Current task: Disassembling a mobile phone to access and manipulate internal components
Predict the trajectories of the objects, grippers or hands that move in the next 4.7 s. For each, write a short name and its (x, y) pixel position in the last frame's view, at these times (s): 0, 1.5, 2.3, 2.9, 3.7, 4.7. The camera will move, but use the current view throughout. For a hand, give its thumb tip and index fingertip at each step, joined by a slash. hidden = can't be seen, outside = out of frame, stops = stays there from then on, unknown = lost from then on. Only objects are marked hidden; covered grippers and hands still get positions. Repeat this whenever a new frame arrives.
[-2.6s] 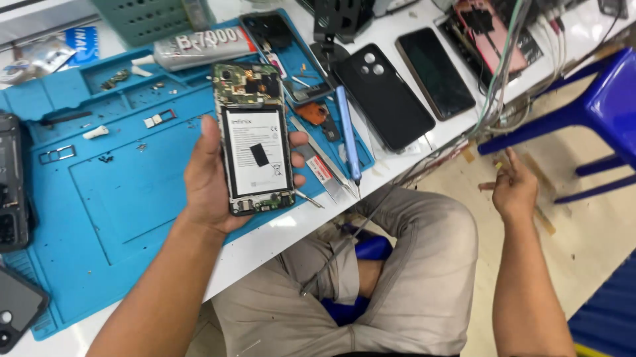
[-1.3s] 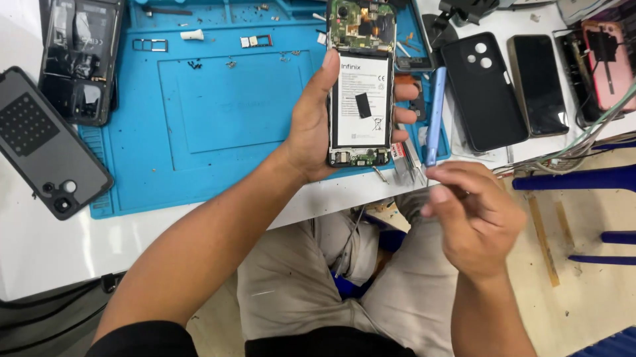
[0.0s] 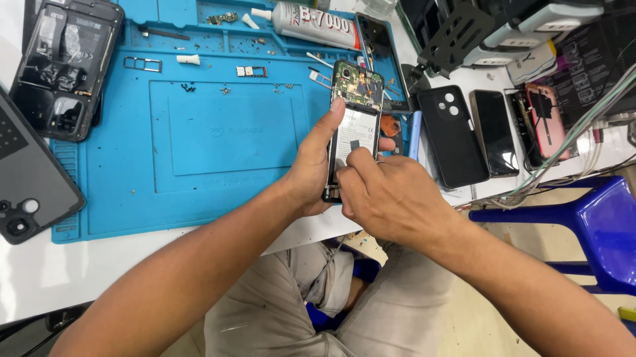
left hand: (336, 99)/(391, 149) (349, 110)/(382, 134) (347, 99)/(388, 143) (343, 97)/(387, 144) (350, 99)/(371, 125) (350, 99)/(368, 114)
right hand: (346, 183)/(359, 185) (353, 181)/(358, 178) (359, 178)/(363, 180) (346, 180)/(361, 182) (356, 183)/(362, 178) (358, 179)/(357, 175)

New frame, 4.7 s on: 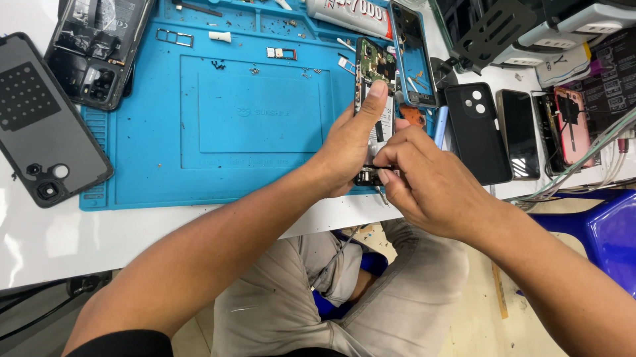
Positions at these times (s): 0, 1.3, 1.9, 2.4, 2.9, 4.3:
opened phone with exposed battery and circuit board: (377, 112) (373, 112) (384, 115) (388, 122) (385, 122) (384, 118)
left hand: (379, 86)/(393, 104) (367, 85)/(385, 105) (404, 85)/(399, 95) (406, 88)/(403, 103) (406, 81)/(396, 107) (394, 88)/(398, 111)
right hand: (382, 168)/(380, 165) (367, 170)/(376, 168) (375, 172)/(383, 174) (376, 180)/(386, 184) (380, 176)/(385, 178) (375, 182)/(384, 182)

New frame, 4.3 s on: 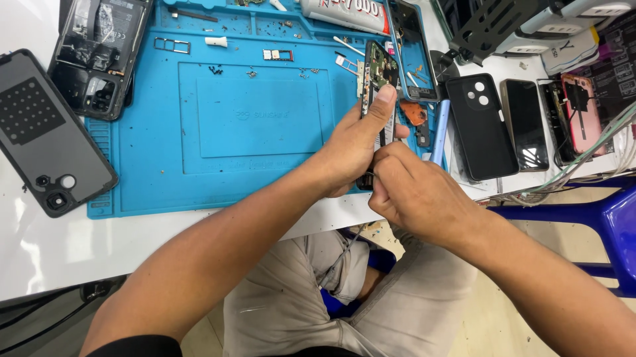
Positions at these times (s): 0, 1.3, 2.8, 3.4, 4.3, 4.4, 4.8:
left hand: (388, 84)/(396, 107) (386, 87)/(399, 115) (377, 87)/(380, 104) (377, 84)/(387, 106) (403, 98)/(406, 115) stops
right hand: (374, 179)/(383, 179) (379, 169)/(367, 168) (370, 163)/(367, 172) (369, 170)/(373, 169) (381, 185)/(383, 188) stops

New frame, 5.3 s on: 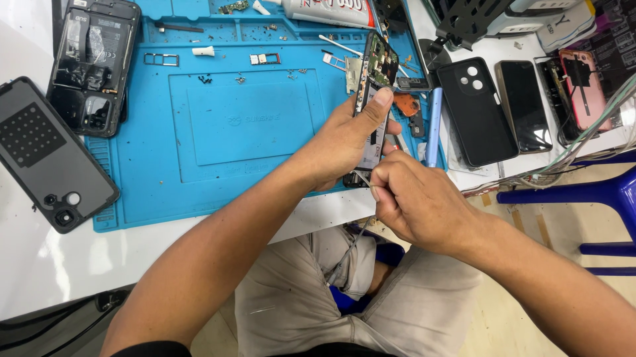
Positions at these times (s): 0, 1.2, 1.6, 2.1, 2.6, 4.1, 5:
opened phone with exposed battery and circuit board: (374, 108) (375, 109) (363, 85) (368, 87) (371, 93) (368, 94) (379, 101)
left hand: (386, 91)/(393, 108) (383, 77)/(400, 117) (374, 71)/(396, 94) (379, 72)/(398, 94) (381, 81)/(388, 97) (375, 79)/(393, 100) (382, 79)/(402, 107)
right hand: (374, 190)/(377, 189) (387, 159)/(375, 164) (377, 147)/(367, 157) (381, 153)/(370, 163) (381, 160)/(371, 171) (376, 149)/(368, 155) (391, 151)/(379, 157)

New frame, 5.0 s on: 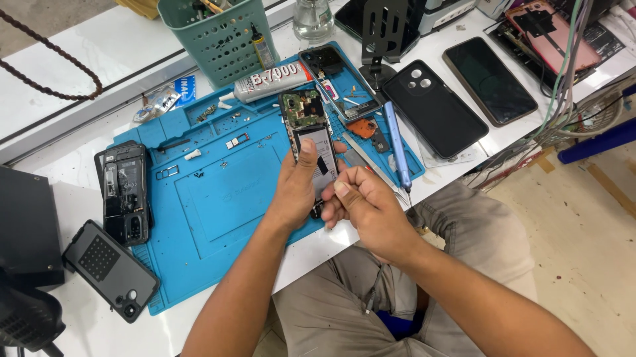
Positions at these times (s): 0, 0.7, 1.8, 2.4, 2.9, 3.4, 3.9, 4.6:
opened phone with exposed battery and circuit board: (312, 150) (306, 148) (303, 153) (299, 153) (304, 155) (307, 157) (305, 154) (312, 158)
left hand: (301, 136)/(338, 144) (301, 139)/(337, 143) (296, 133)/(332, 144) (290, 133)/(326, 144) (298, 136)/(331, 147) (301, 139)/(331, 151) (300, 137)/(328, 149) (308, 140)/(332, 155)
right hand: (338, 185)/(331, 193) (317, 195)/(318, 201) (332, 197)/(324, 202) (325, 195)/(322, 197) (334, 199)/(330, 201) (321, 205)/(320, 204) (319, 209)/(319, 204) (325, 215)/(323, 210)

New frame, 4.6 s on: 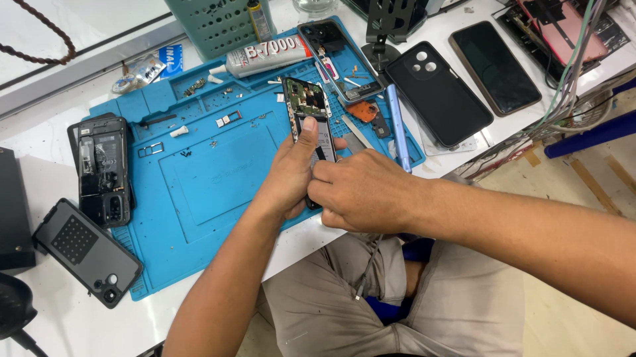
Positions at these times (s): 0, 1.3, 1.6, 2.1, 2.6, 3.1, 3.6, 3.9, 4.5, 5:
thin white adhesive strip: hidden hidden hidden (320, 197) (321, 197) (324, 200) (327, 202) (329, 204) (334, 208) (338, 210)
left hand: (310, 119)/(334, 137) (308, 111)/(340, 135) (307, 111)/(338, 133) (304, 111)/(335, 134) (303, 113)/(328, 133) (304, 115)/(326, 133) (301, 113)/(326, 133) (301, 114)/(325, 133) stops
right hand: (325, 200)/(324, 195) (336, 205)/(339, 205) (339, 205)/(341, 208) (343, 207)/(347, 209) (349, 209)/(354, 213) (354, 214)/(360, 218) (361, 218)/(365, 223) (366, 222)/(368, 228) (373, 229)/(378, 235) (380, 236)/(387, 240)

